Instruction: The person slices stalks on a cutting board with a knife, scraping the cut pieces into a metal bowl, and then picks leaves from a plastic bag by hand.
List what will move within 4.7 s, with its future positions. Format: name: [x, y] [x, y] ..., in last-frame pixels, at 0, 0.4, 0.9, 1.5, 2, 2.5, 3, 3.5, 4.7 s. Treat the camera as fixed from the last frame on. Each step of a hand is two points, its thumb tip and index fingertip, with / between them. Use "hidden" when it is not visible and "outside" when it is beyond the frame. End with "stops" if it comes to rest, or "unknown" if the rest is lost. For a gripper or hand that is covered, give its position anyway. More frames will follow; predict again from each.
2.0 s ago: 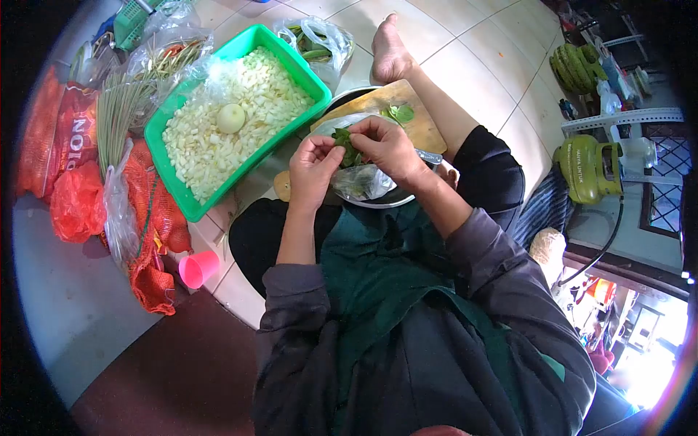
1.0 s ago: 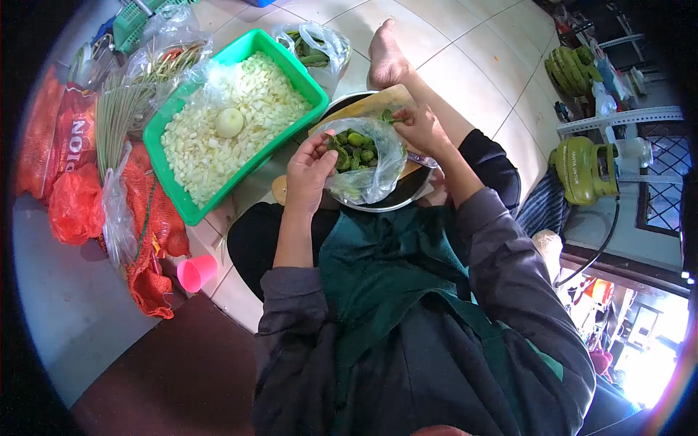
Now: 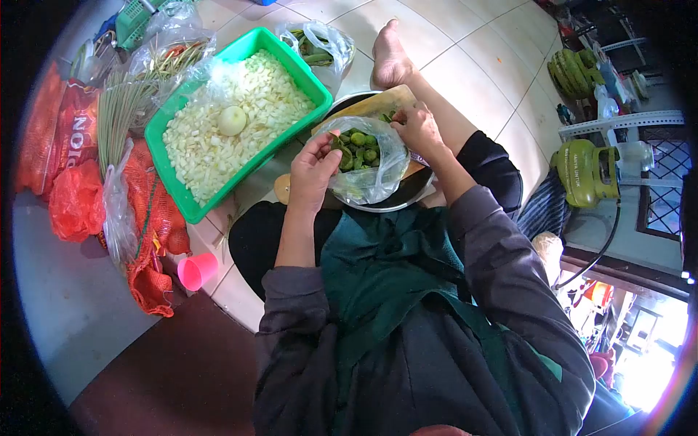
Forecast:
bunch of green lime leaves: [336, 142] [333, 140] [331, 145] [337, 145] [334, 145] [334, 143] [339, 146] [342, 146] [388, 111]
steel kitchen knife: [418, 159] [418, 159] [418, 159] [418, 159] [418, 159] [418, 159] [418, 159] [418, 147] [439, 133]
green leaf sprig: [390, 118] [391, 111] [333, 144] hidden hidden hidden hidden hidden hidden
green lime leaf: hidden hidden [400, 118] [400, 118] [400, 118] [396, 111] [342, 143] hidden hidden
left hand: [339, 152]/[336, 132] [336, 147]/[334, 135] [333, 145]/[329, 139] [332, 146]/[331, 144] [331, 145]/[331, 144] [331, 146]/[330, 142] [335, 146]/[333, 142] [339, 151]/[335, 144] [386, 115]/[377, 106]
right hand: [394, 125]/[397, 119] [395, 111]/[397, 111] [342, 155]/[343, 146] [357, 134]/[359, 124] [398, 125]/[402, 116] [403, 113]/[408, 109] [350, 143]/[350, 135] [415, 148]/[413, 134] [427, 165]/[430, 134]

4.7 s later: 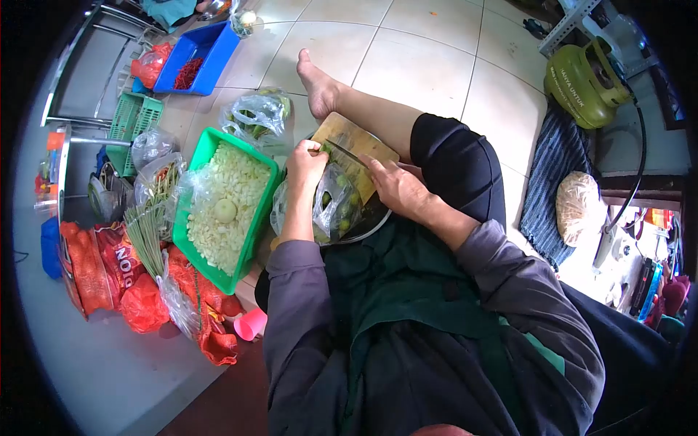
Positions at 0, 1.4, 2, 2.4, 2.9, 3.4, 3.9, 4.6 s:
bunch of green lime leaves: [324, 149] [274, 182] [328, 137] [329, 146] stops
steel kitchen knife: [354, 158] [343, 149] [358, 136] [350, 151] stops
clear plastic bag of limes and leaves: [327, 202] [327, 202] [327, 202] [327, 202] [310, 206] [320, 203] [318, 205] [310, 206]
left hand: [325, 154]/[316, 148] [270, 181]/[262, 171] [330, 140]/[320, 134] [283, 169]/[275, 162] [346, 236]/[338, 227] [317, 205]/[308, 202] [319, 211]/[310, 206] [329, 208]/[327, 204]
right hand: [379, 181]/[364, 153] [370, 170]/[358, 145] [374, 167]/[367, 144] [363, 180]/[358, 153] [335, 223]/[325, 212] [342, 211]/[336, 205] [341, 207]/[336, 202] [333, 202]/[333, 194]

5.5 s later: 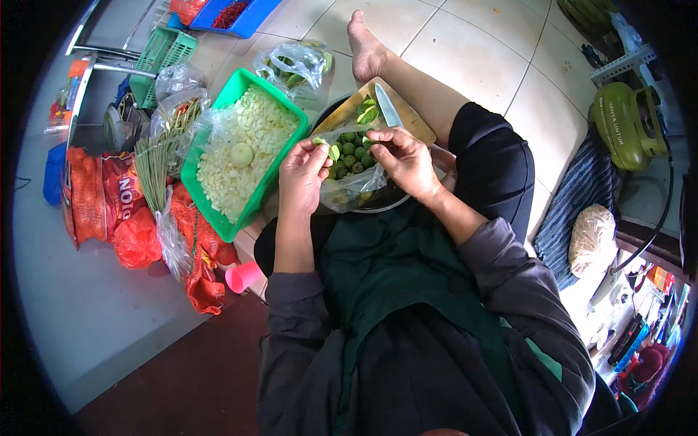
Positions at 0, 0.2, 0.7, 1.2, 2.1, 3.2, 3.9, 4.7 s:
green lime leaf: [368, 142] [361, 156] [364, 153] [389, 122] hidden hidden hidden hidden
left hand: [323, 144]/[323, 142] [343, 155]/[337, 148] [365, 170]/[366, 162] [348, 190]/[358, 180] [356, 186]/[339, 171] [321, 174]/[325, 170] [309, 186]/[309, 163] [342, 176]/[341, 172]
right hand: [373, 149]/[369, 136] [367, 159]/[361, 150] [368, 155]/[362, 150] [392, 125]/[393, 113] [373, 174]/[366, 166] [362, 182]/[353, 173] [363, 179]/[357, 173] [362, 169]/[358, 162]

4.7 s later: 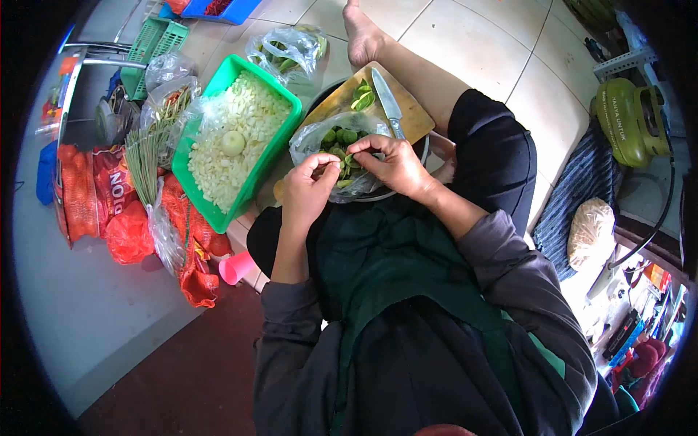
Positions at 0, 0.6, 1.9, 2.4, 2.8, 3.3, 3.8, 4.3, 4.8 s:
small green leaf sprig: [346, 159] [348, 160] [347, 159] [346, 159] [349, 158] [312, 142] [358, 145] [353, 138] [344, 138]
left hand: [337, 164]/[336, 159] [338, 159]/[337, 153] [340, 161]/[337, 154] [342, 160]/[338, 154] [343, 159]/[341, 153] [307, 139]/[310, 137] [356, 147]/[357, 145] [352, 142]/[353, 143] [344, 143]/[344, 132]
right hand: [357, 157]/[354, 149] [356, 160]/[353, 155] [355, 161]/[350, 149] [355, 165]/[351, 144] [356, 165]/[353, 147] [359, 153]/[358, 128] [363, 142]/[364, 132] [362, 143]/[363, 134] [366, 135]/[367, 129]

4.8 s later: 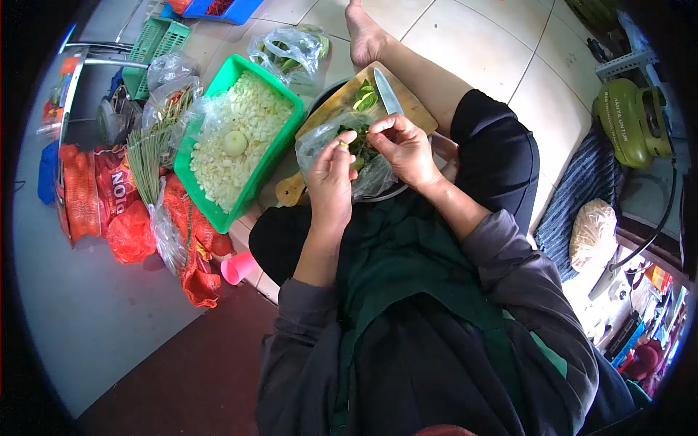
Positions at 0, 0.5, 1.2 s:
small green leaf sprig: [347, 138] [355, 138] [361, 137]

